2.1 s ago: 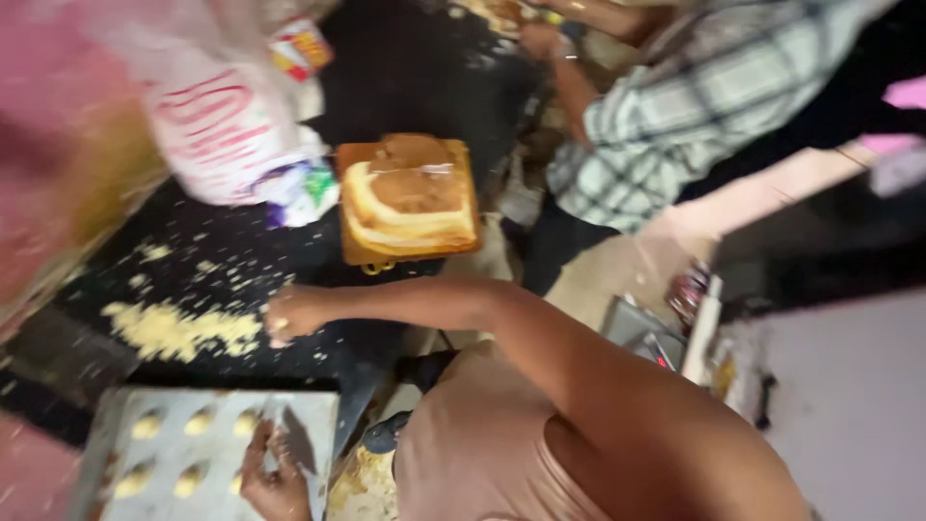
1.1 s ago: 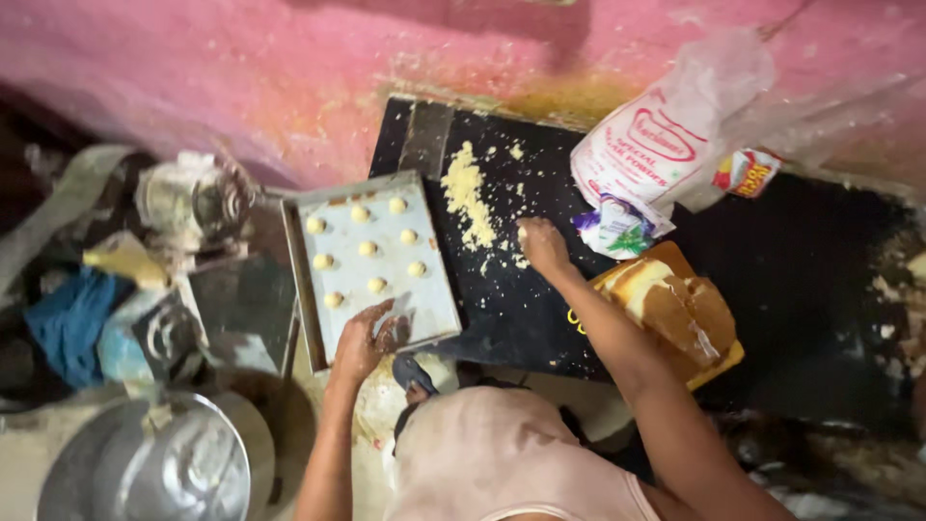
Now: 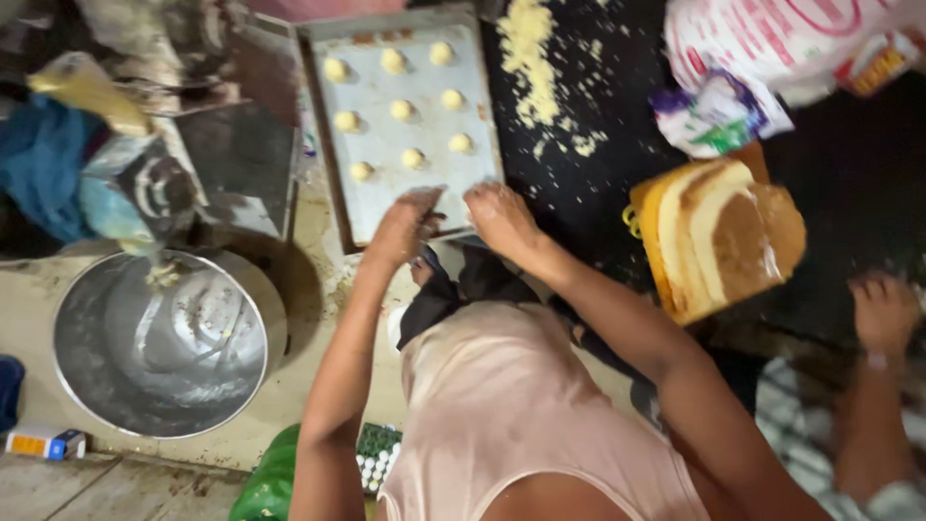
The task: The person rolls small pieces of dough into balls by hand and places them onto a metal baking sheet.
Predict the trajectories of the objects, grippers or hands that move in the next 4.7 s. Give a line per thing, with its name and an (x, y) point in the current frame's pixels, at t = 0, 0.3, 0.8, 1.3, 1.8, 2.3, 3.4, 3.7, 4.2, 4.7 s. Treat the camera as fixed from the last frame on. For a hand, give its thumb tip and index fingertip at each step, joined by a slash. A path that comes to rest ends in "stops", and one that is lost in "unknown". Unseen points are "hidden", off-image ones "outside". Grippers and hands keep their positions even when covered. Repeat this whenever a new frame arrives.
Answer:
small dough ball: (505, 177) (467, 207) (467, 210) (480, 209) hidden hidden (517, 208) stops
left hand: (433, 219)/(442, 184) (445, 224)/(449, 190) (458, 224)/(473, 196) (472, 209)/(479, 196) (547, 163)/(545, 133) (549, 150)/(546, 126) (542, 149)/(547, 125) (516, 145)/(520, 123) (514, 152)/(521, 132) (535, 149)/(539, 126)
right hand: (474, 211)/(473, 203) (470, 209)/(462, 195) (557, 130)/(555, 114) (614, 96)/(612, 90) (687, 101)/(627, 86) (516, 88)/(562, 57) (554, 125)/(545, 108) (537, 154)/(540, 137) (561, 122)/(554, 102) (549, 132)/(545, 127)

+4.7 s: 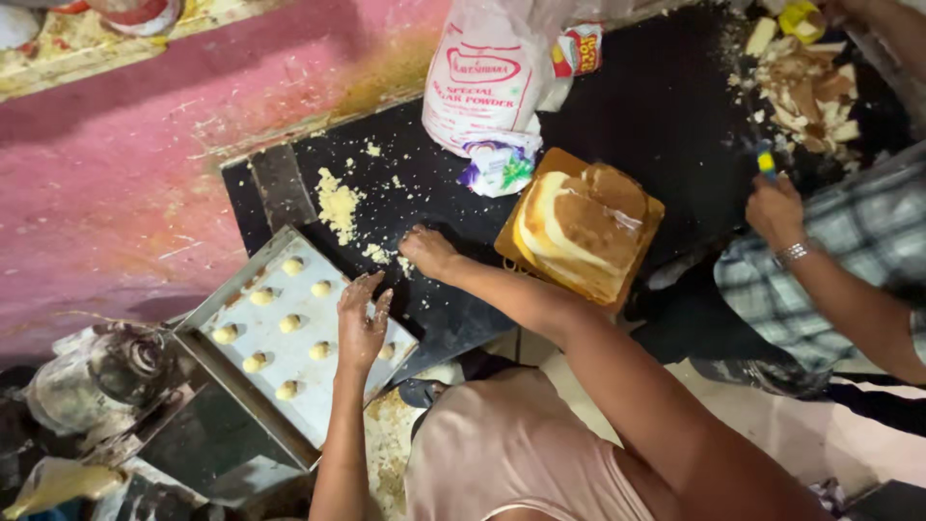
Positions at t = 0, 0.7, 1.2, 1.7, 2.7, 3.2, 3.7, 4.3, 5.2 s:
left hand: (387, 294)/(377, 277) (389, 283)/(378, 263) (389, 275)/(371, 254) (402, 273)/(385, 256) (407, 290)/(390, 273) (394, 303)/(377, 287) (402, 291)/(386, 273) (437, 279)/(425, 258) (408, 266)/(407, 254)
right hand: (418, 252)/(413, 251) (399, 281)/(390, 245) unknown

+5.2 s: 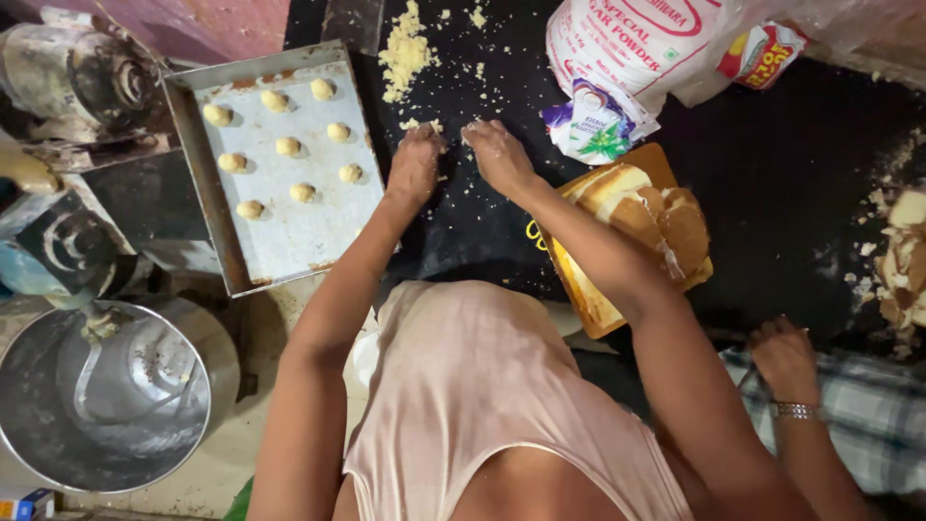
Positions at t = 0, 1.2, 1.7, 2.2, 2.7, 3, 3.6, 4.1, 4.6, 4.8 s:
small dough ball: hidden (441, 119) hidden hidden hidden hidden hidden hidden (429, 141) (429, 147)
left hand: (435, 157)/(441, 145) (430, 152)/(429, 136) (432, 156)/(434, 143) (463, 158)/(468, 150) (469, 138)/(470, 124) (460, 140)/(462, 121) (413, 162)/(410, 139) (399, 164)/(391, 140) (397, 162)/(390, 139) (391, 157)/(385, 136)
right hand: (481, 148)/(464, 132) (455, 134)/(449, 100) (458, 123)/(451, 108) (477, 137)/(475, 120) (473, 150)/(474, 126) (473, 147)/(472, 119) (459, 145)/(448, 133) (437, 148)/(422, 133) (438, 153)/(430, 127) (439, 147)/(422, 131)

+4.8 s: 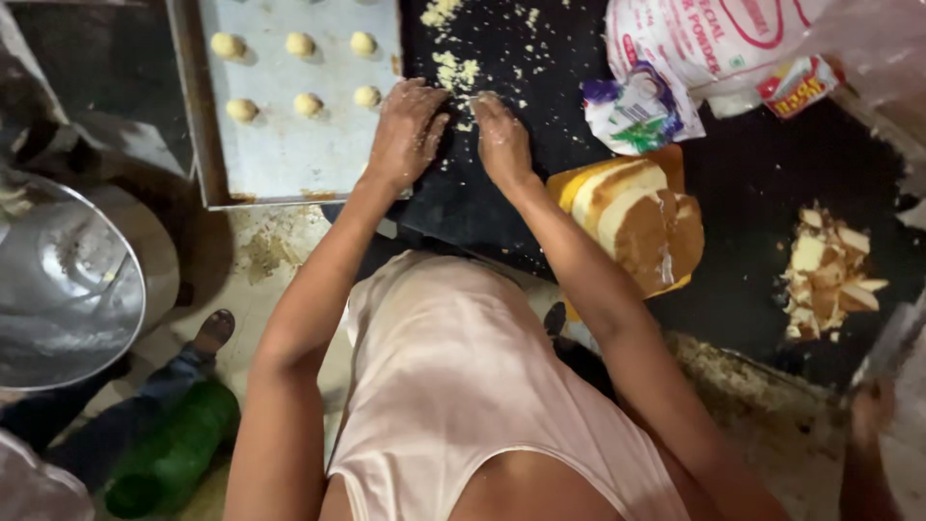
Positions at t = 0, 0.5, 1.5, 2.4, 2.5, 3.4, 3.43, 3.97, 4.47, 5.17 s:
small dough ball: (480, 120) (474, 138) (517, 120) (532, 126) (528, 128) (549, 133) (547, 130) (412, 149) (411, 143) (449, 126)
left hand: (444, 120)/(445, 95) (393, 131)/(390, 103) (351, 145)/(346, 118) (404, 152)/(403, 131) (405, 153)/(405, 132) (400, 154)/(401, 130) (399, 153)/(399, 130) (381, 163)/(394, 127) (389, 162)/(404, 138) (415, 128)/(415, 95)
right hand: (486, 121)/(475, 98) (484, 136)/(478, 121) (524, 125)/(529, 95) (531, 139)/(536, 109) (533, 135)/(536, 113) (545, 134)/(546, 117) (542, 132)/(545, 115) (435, 146)/(435, 108) (498, 46)/(526, 14) (531, 78)/(525, 54)

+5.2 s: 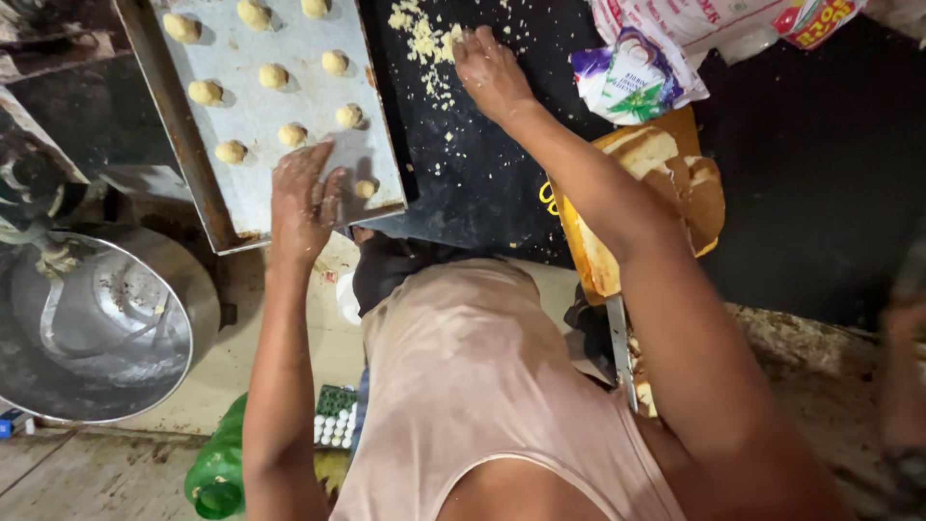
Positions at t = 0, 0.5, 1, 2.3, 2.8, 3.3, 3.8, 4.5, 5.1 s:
small dough ball: (326, 208) (307, 233) stops
small dough ball: hidden (483, 57) (467, 69) hidden (484, 68) (489, 70) (487, 93) (484, 125) (471, 100)
left hand: (341, 174)/(330, 142) (379, 158)/(371, 125) (386, 154)/(380, 117) (361, 166)/(349, 125) (347, 172)/(331, 126) (346, 174)/(330, 128) (361, 179)/(355, 134) (375, 172)/(371, 127) (377, 174)/(370, 128)
right hand: (476, 71)/(463, 46) (493, 70)/(491, 47) (489, 87)/(474, 72) (494, 90)/(481, 66) (487, 91)/(474, 74) (498, 81)/(489, 60) (497, 83)/(496, 79) (491, 148)/(484, 112) (483, 132)/(459, 118)

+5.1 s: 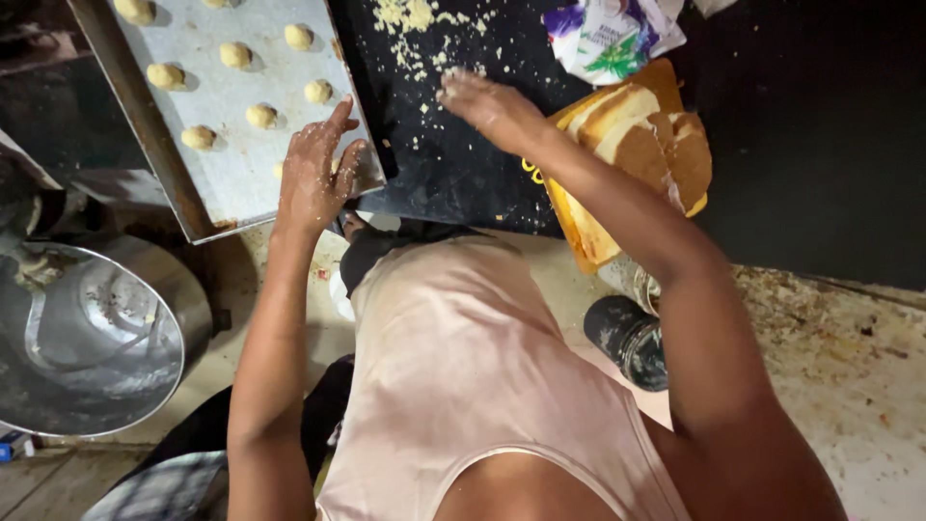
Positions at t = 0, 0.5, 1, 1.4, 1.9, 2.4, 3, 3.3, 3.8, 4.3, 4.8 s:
metal baking tray: (234, 84) (234, 84) (234, 84) (234, 84) (234, 84) (234, 84) (234, 84) (234, 84) (174, 151) outside outside
small dough ball: (279, 171) (279, 171) (279, 171) (279, 171) (279, 171) (279, 171) (291, 166) (294, 165) (312, 171) stops
small dough ball: (449, 78) (459, 93) (461, 106) (465, 101) (486, 93) (496, 87) (289, 162) stops
left hand: (357, 145)/(346, 96) (338, 144)/(316, 96) (337, 149)/(314, 102) (338, 151)/(311, 104) (320, 154)/(293, 106) (247, 165)/(213, 137) (215, 189)/(189, 170) (262, 181)/(262, 172) (237, 151)/(237, 170) (151, 317)/(188, 320) (83, 492)/(126, 481)
right hand: (462, 104)/(438, 90) (471, 117)/(454, 100) (453, 133)/(459, 88) (464, 114)/(451, 76) (482, 110)/(481, 73) (492, 91)/(482, 69) (319, 168)/(286, 137) (324, 165)/(297, 143) (358, 155)/(343, 129) (407, 96)/(402, 77) (241, 151)/(222, 136)

